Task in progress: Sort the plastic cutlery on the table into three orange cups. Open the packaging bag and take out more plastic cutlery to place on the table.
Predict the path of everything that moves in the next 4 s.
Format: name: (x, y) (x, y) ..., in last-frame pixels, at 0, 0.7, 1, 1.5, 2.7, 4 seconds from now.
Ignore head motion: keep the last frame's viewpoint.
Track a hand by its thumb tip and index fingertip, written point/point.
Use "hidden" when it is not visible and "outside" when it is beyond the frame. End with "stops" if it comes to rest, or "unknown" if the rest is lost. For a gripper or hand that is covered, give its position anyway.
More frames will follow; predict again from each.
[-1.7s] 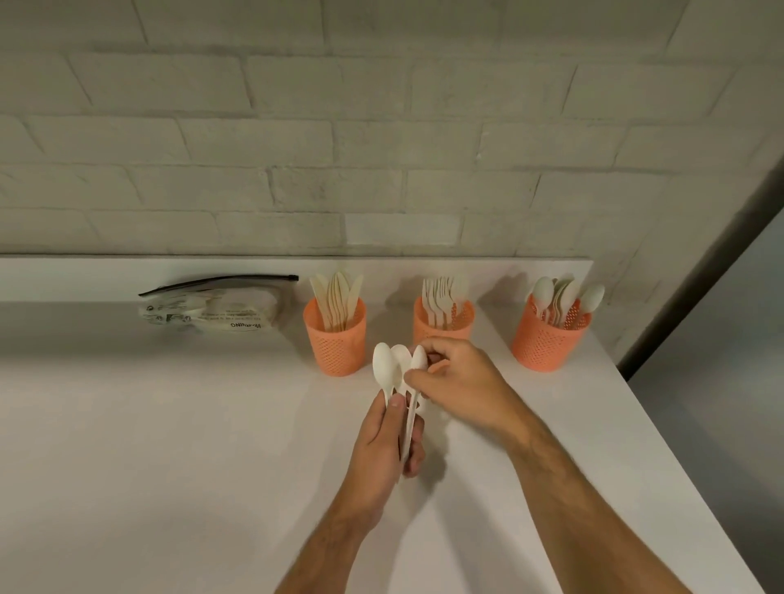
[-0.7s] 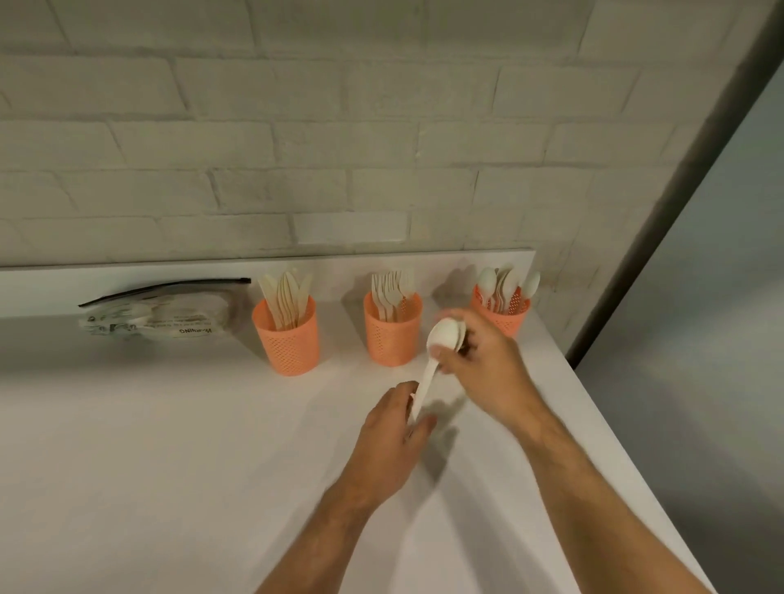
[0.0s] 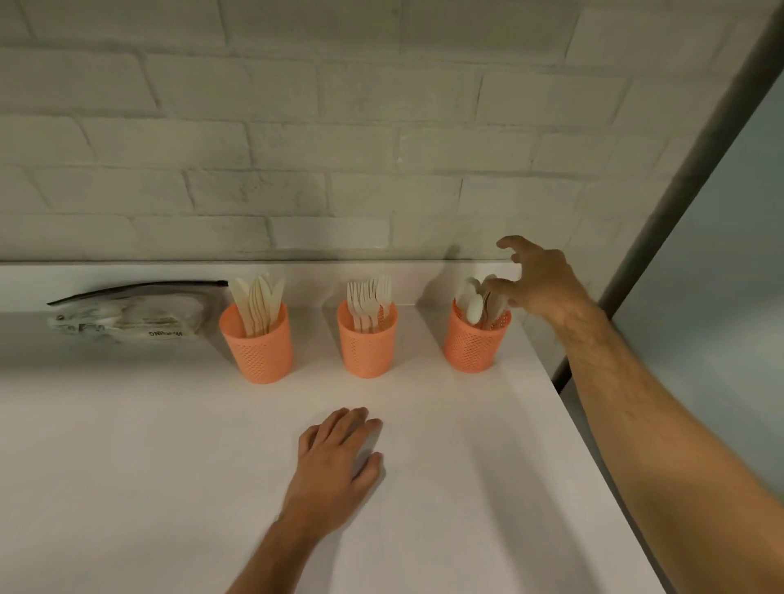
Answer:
translucent Dazy zip bag: (132, 314) (132, 314) (132, 314) (130, 315) (379, 463) (443, 461)
left hand: (377, 453)/(381, 420) (182, 414)/(198, 401) (76, 351)/(61, 342) (73, 299)/(78, 299) (282, 430)/(280, 448) (359, 308)/(340, 315)
right hand: (483, 282)/(498, 245) (260, 377)/(251, 372) (161, 356)/(187, 352) (154, 306)/(176, 318) (471, 395)/(446, 393) (603, 289)/(598, 283)

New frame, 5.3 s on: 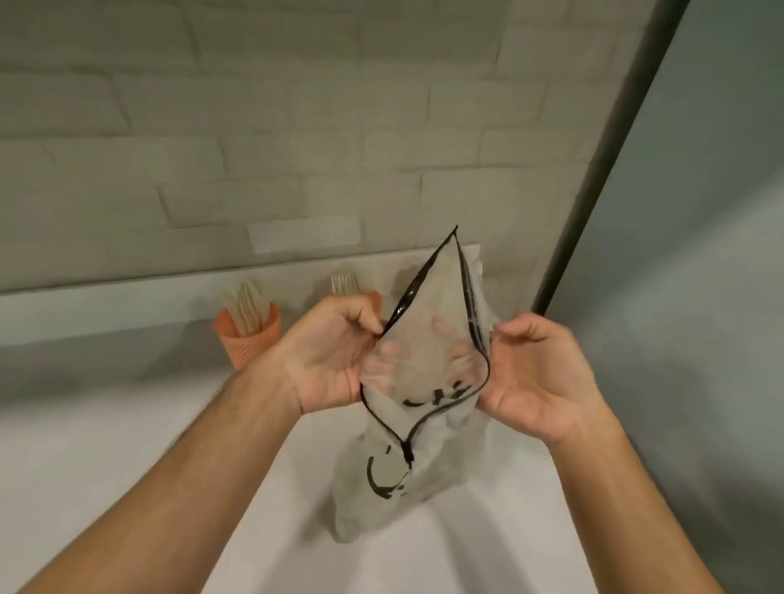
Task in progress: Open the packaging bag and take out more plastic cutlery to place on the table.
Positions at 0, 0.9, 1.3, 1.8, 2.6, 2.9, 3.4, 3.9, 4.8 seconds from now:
translucent Dazy zip bag: (416, 410) (379, 422) (357, 412) (256, 446) (242, 477) (243, 491) (220, 498) (182, 462) (176, 484)
left hand: (392, 342)/(418, 336) (328, 372)/(315, 335) (269, 383)/(290, 300) (179, 433)/(192, 376) (182, 416)/(183, 440) (189, 398)/(197, 405) (174, 426)/(209, 427) (104, 428)/(135, 393) (127, 513)/(132, 393)
right hand: (480, 336)/(428, 312) (432, 353)/(389, 330) (411, 355)/(356, 275) (293, 379)/(270, 324) (251, 400)/(267, 372) (247, 373)/(242, 379) (219, 480)/(200, 432) (218, 437)/(198, 445) (216, 496)/(224, 467)

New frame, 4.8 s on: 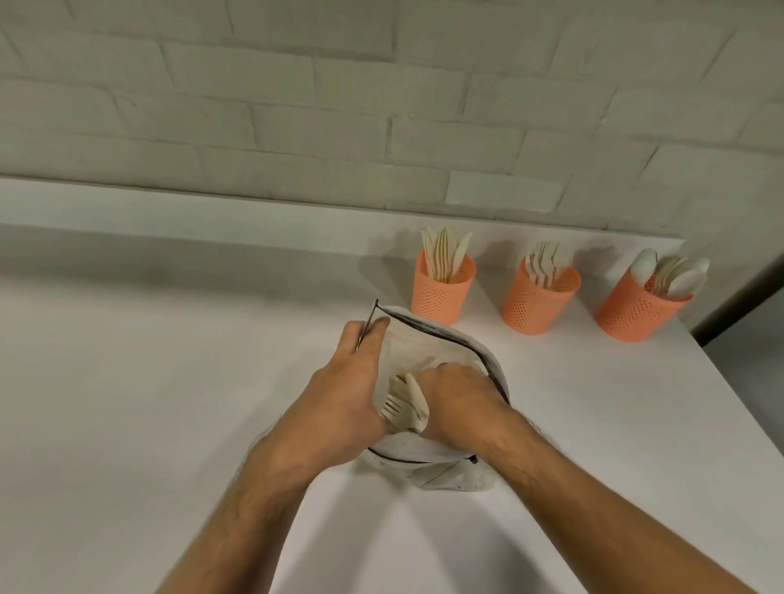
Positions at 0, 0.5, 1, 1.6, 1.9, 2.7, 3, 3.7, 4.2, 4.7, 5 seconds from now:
translucent Dazy zip bag: (429, 404) (410, 401) (403, 404) (405, 409) (414, 397) (421, 403) (393, 397) (385, 415) (391, 421) (384, 429) (380, 422)
bunch of white plastic forks and knives: (407, 403) (396, 400) (411, 391) (423, 378) (512, 289) (572, 428) stops
bunch of white plastic spoons and mixed cutlery: hidden hidden hidden hidden hidden hidden hidden hidden hidden (368, 422) (358, 409)
left hand: (389, 416)/(392, 312) (355, 425)/(354, 314) (346, 404)/(355, 323) (346, 401)/(369, 340) (350, 396)/(368, 332) (386, 361)/(381, 328) (339, 350)/(368, 343) (330, 345)/(350, 331) (329, 459)/(355, 366) (345, 487)/(341, 366) (342, 465)/(339, 354)
right hand: (420, 422)/(423, 398) (401, 430)/(396, 414) (414, 417)/(417, 412) (393, 396)/(392, 389) (455, 298)/(469, 316) (561, 376)/(557, 366) (414, 407)/(385, 406) (396, 435)/(403, 415) (395, 441)/(401, 419) (394, 454)/(388, 412) (390, 438)/(382, 400)

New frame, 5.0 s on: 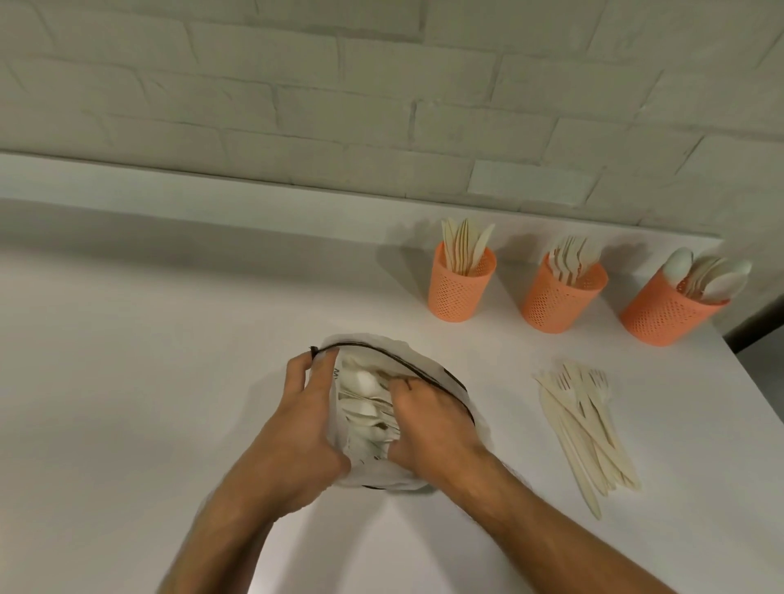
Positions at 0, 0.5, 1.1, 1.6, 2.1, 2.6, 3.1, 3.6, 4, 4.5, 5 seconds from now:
translucent Dazy zip bag: (392, 414) (391, 390) (396, 391) (424, 381) (445, 379) (428, 396) (418, 395) (413, 390) (419, 400) (428, 392) (434, 389)
bunch of white plastic spoons and mixed cutlery: (370, 399) (375, 390) (417, 357) (606, 370) (635, 427) stops
bunch of white plastic knives with a spoon: hidden hidden hidden hidden hidden hidden (399, 383) (403, 389) (420, 377) (541, 307) (587, 420)
left hand: (352, 455)/(353, 343) (340, 427)/(350, 335) (354, 414)/(364, 330) (379, 406)/(394, 311) (409, 407)/(410, 306) (385, 441)/(399, 326) (377, 437)/(391, 329) (369, 430)/(379, 328) (376, 434)/(393, 341) (382, 423)/(388, 317) (394, 409)/(392, 307)
right hand: (401, 430)/(394, 391) (385, 412)/(383, 387) (390, 373)/(393, 369) (572, 369)/(582, 367) (629, 411)/(659, 394) (422, 411)/(414, 386) (415, 409)/(410, 382) (414, 420)/(404, 407) (403, 416)/(399, 380) (479, 297)/(494, 315) (559, 406)/(594, 415)

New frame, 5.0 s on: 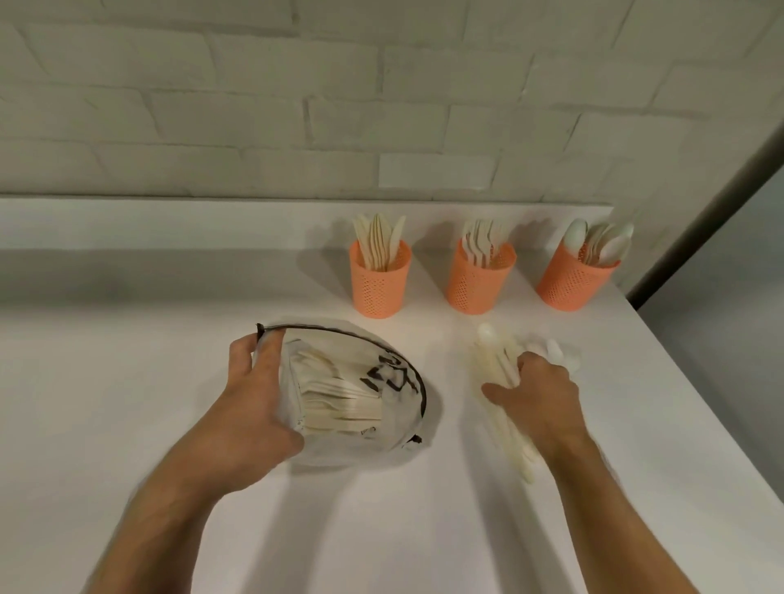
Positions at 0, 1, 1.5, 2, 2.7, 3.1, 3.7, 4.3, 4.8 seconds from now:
translucent Dazy zip bag: (350, 394) (324, 413) (324, 416) (325, 415) (325, 411) (328, 401) (328, 399) (325, 397) (335, 392)
bunch of white plastic knives with a spoon: (508, 394) (464, 412) (464, 412) (464, 412) (464, 412) (464, 412) hidden hidden hidden
bunch of mixed white plastic cutlery: hidden hidden (311, 416) (312, 413) (334, 387) (503, 364) (475, 401) stops
left hand: (310, 423)/(297, 317) (277, 469)/(291, 348) (271, 472)/(290, 351) (275, 467)/(288, 351) (280, 447)/(286, 340) (282, 434)/(279, 322) (289, 441)/(279, 315) (280, 449)/(287, 330) (290, 444)/(295, 333)
right hand: (484, 385)/(516, 387) (350, 415)/(331, 397) (353, 422)/(337, 406) (344, 425)/(332, 412) (295, 386)/(313, 412) (470, 344)/(486, 353) (458, 344)/(435, 342) (345, 369)/(343, 369) (355, 401)/(349, 390)

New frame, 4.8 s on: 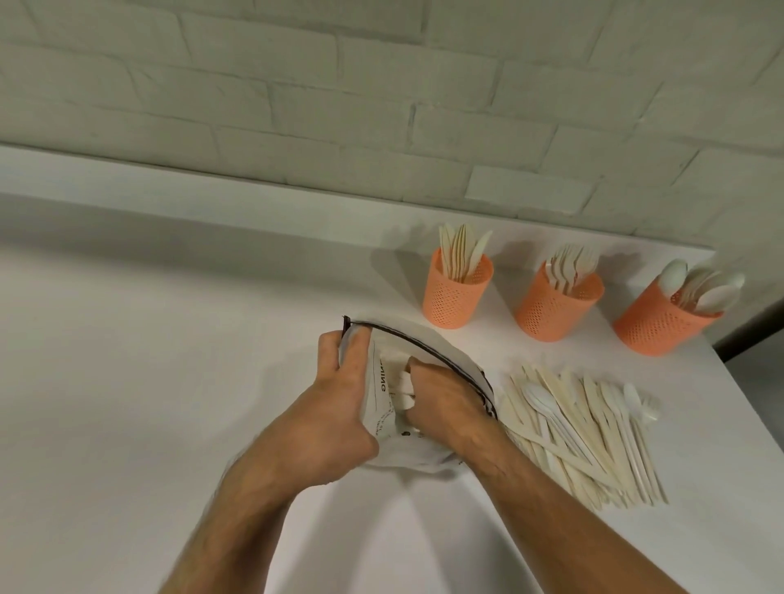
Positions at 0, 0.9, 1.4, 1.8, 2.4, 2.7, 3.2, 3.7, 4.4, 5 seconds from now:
translucent Dazy zip bag: (416, 397) (408, 395) (401, 396) (390, 392) (415, 399) (420, 403) (408, 413) (410, 416) (418, 409) (415, 407)
bunch of mixed white plastic cutlery with forks: (402, 389) (395, 388) (386, 397) (403, 379) (618, 412) (607, 437) stops
small bunch of white plastic cutlery: hidden hidden hidden hidden (387, 412) (387, 412) (387, 412) (381, 414) (391, 396) (393, 389)
left hand: (367, 439)/(385, 332) (347, 432)/(359, 342) (346, 433)/(363, 349) (345, 420)/(355, 330) (366, 419)/(377, 338) (373, 421)/(383, 339) (349, 434)/(379, 349) (350, 439)/(387, 368) (356, 440)/(393, 354) (352, 438)/(390, 350)
right hand: (418, 407)/(412, 395) (379, 411)/(390, 390) (372, 414)/(375, 398) (350, 419)/(376, 407) (571, 399)/(598, 392) (589, 401)/(600, 377) (401, 432)/(397, 414) (415, 431)/(412, 419) (424, 416)/(418, 407) (429, 409)/(427, 407)

